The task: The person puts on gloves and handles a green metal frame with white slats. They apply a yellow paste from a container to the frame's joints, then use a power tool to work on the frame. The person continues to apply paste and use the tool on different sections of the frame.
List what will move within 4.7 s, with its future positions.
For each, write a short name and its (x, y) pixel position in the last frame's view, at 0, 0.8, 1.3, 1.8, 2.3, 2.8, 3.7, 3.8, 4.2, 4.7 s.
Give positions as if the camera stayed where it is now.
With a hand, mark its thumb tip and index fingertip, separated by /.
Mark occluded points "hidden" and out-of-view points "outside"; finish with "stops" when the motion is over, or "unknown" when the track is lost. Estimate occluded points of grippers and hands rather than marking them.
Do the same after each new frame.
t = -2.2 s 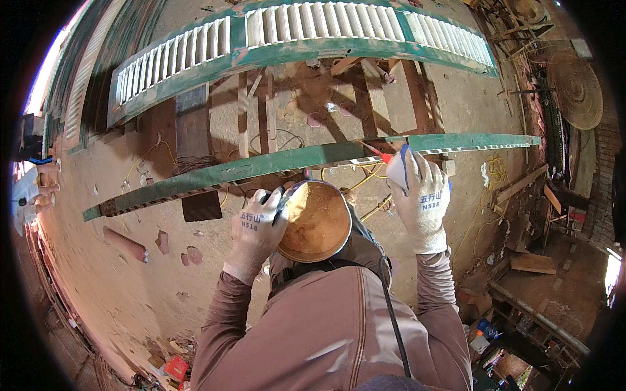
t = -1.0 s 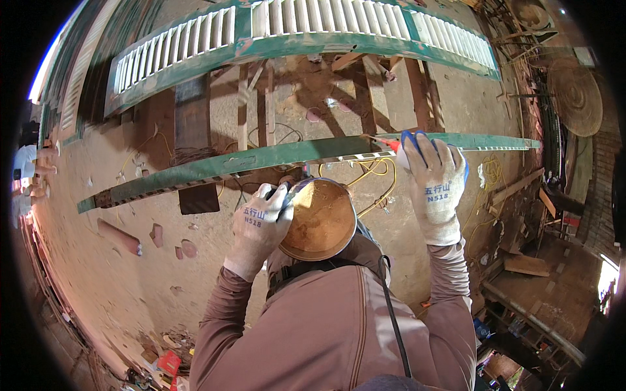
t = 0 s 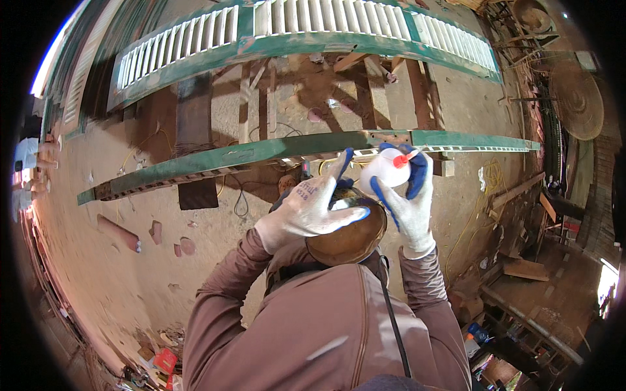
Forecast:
white squeeze bottle with red nozzle: (387, 170) (368, 193) (368, 202) (359, 191) (405, 168) (405, 159) (418, 185) (415, 195) (396, 220) (401, 219)
open can of yellow filler: (345, 227) (356, 243) (353, 246) (350, 243) (343, 235) (336, 232) (333, 232) (333, 231) (341, 234) (350, 228)
small thin scraper: hidden hidden hidden hidden hidden hidden (328, 203) (330, 202) (350, 205) (349, 199)
left hand: (358, 214)/(346, 152) (374, 210)/(370, 173) (366, 218)/(361, 183) (362, 208)/(361, 176) (356, 219)/(344, 180) (343, 213)/(333, 182) (341, 217)/(334, 185) (341, 213)/(336, 185) (355, 215)/(359, 191) (343, 214)/(362, 182)
right hand: (371, 181)/(398, 150) (410, 212)/(416, 197) (447, 222)/(439, 222) (373, 226)/(396, 175) (389, 179)/(416, 150) (399, 175)/(410, 144) (405, 193)/(430, 168) (401, 204)/(420, 180) (375, 228)/(397, 203) (385, 227)/(407, 204)

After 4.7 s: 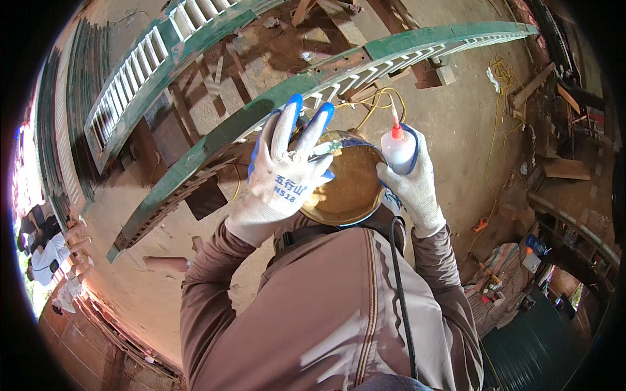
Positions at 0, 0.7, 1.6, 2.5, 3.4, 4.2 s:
white squeeze bottle with red nozzle: (398, 151) (407, 148) (413, 152) (405, 141) (365, 98) (362, 95)
open can of yellow filler: (342, 180) (347, 173) (352, 173) (344, 168) (304, 183) (302, 180)
small thin scraper: (324, 150) (325, 143) (296, 77) hidden (283, 152) (282, 150)
left hand: (326, 167)/(329, 125) (318, 153)/(315, 142) (293, 66)/(294, 63) (302, 104)/(298, 89) (284, 168)/(275, 145) (278, 162)/(271, 144)
right hand: (381, 166)/(400, 130) (388, 162)/(405, 129) (395, 165)/(412, 135) (385, 155)/(402, 121) (358, 117)/(371, 73) (367, 113)/(364, 68)

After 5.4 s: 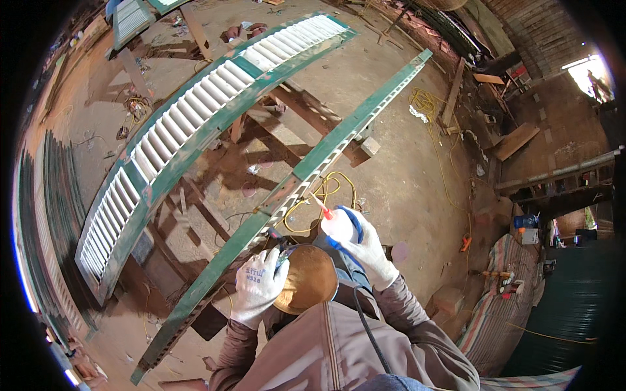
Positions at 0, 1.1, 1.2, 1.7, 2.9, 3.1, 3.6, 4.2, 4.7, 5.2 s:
white squeeze bottle with red nozzle: (338, 226) (434, 164) (434, 162) (448, 140) (442, 84) (443, 84) (445, 85) (449, 85) (449, 84) (445, 80)
open can of yellow filler: (305, 279) (420, 181) (419, 178) (423, 147) (434, 95) stops
small thin scraper: hidden (411, 162) (410, 159) hidden (429, 76) (427, 79) (418, 72) (408, 63) (415, 70) (422, 77)
left hand: (284, 262)/(277, 250) (411, 168)/(409, 155) (412, 167)/(409, 151) (422, 100)/(415, 79) (434, 82)/(432, 74) (428, 86)/(427, 69) (421, 71)/(420, 65) (407, 61)/(400, 56) (408, 66)/(407, 62) (411, 68)/(405, 64)
right hand: (332, 239)/(337, 209) (431, 170)/(433, 152) (430, 169)/(433, 151) (442, 142)/(446, 131) (442, 89)/(437, 76) (442, 90)/(438, 76) (443, 89)/(441, 77) (447, 88)/(445, 78) (446, 88)/(445, 76) (443, 85)/(440, 72)

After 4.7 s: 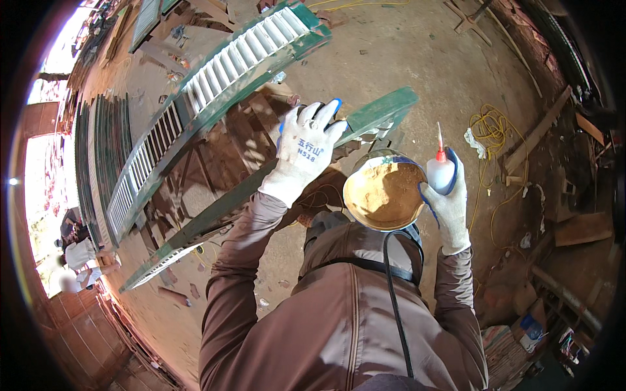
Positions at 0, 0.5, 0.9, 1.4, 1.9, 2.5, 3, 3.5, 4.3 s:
white squeeze bottle with red nozzle: (441, 173) (430, 166) (404, 165) (395, 143) (389, 138) (388, 132) (397, 131) (398, 132) (369, 169)
open can of yellow filler: (384, 192) (375, 192) (354, 206) (328, 210) (328, 212) stops
small thin scraper: (336, 145) (333, 169) (330, 189) (297, 196) (296, 200) (297, 202) stops
left hand: (333, 131)/(339, 120) (332, 139)/(334, 123) (332, 193)/(322, 158) (304, 214)/(303, 201) (302, 216)/(293, 188) (302, 215)/(293, 189) (303, 214)/(295, 194) (305, 214)/(293, 193) (304, 215)/(301, 197)
right hand: (423, 184)/(447, 150) (413, 178)/(435, 141) (389, 185)/(405, 139) (387, 160)/(403, 119) (388, 155)/(391, 113) (392, 148)/(383, 110) (399, 146)/(394, 108) (399, 148)/(396, 108) (353, 197)/(366, 149)

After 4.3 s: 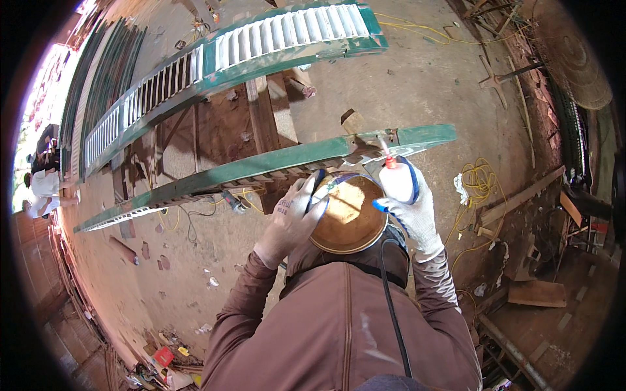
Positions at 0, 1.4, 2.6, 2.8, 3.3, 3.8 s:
white squeeze bottle with red nozzle: (397, 181) (420, 189) (426, 188) (426, 187) (446, 175) (402, 30)
open can of yellow filler: (347, 212) (368, 209) (374, 206) (373, 206) (388, 197) (355, 50)
small thin scraper: (323, 192) hidden (338, 140) hidden hidden hidden
left hand: (320, 205)/(324, 186) (338, 158)/(333, 151) (326, 141)/(331, 130) (336, 148)/(338, 125) (339, 161)/(335, 133) (352, 159)/(342, 137)
right hand: (377, 202)/(398, 162) (402, 201)/(424, 175) (408, 200)/(429, 174) (408, 200)/(428, 174) (426, 187)/(445, 158) (388, 38)/(399, 30)

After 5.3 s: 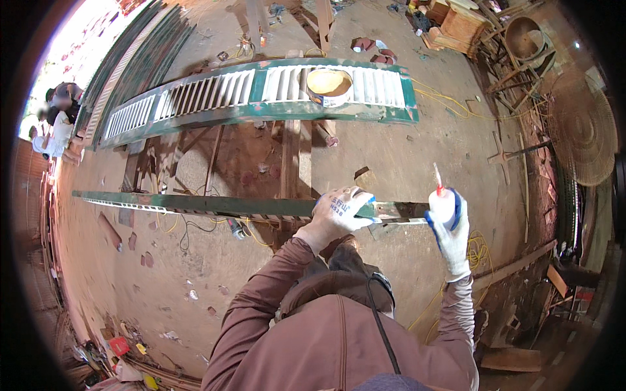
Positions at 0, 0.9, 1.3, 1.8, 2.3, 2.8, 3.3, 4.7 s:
white squeeze bottle with red nozzle: (442, 205) (418, 222) (413, 217) (414, 217) (415, 216) (422, 219) (385, 175) (383, 186)
left hand: (369, 222)/(367, 198) (368, 219)/(365, 196) (369, 220)/(366, 196) (369, 221)/(366, 196) (369, 221)/(365, 193) (365, 223)/(366, 177) (347, 220)/(338, 171) (325, 94)/(315, 99)
right hand: (428, 213)/(449, 190) (418, 235)/(423, 208) (418, 231)/(415, 202) unknown

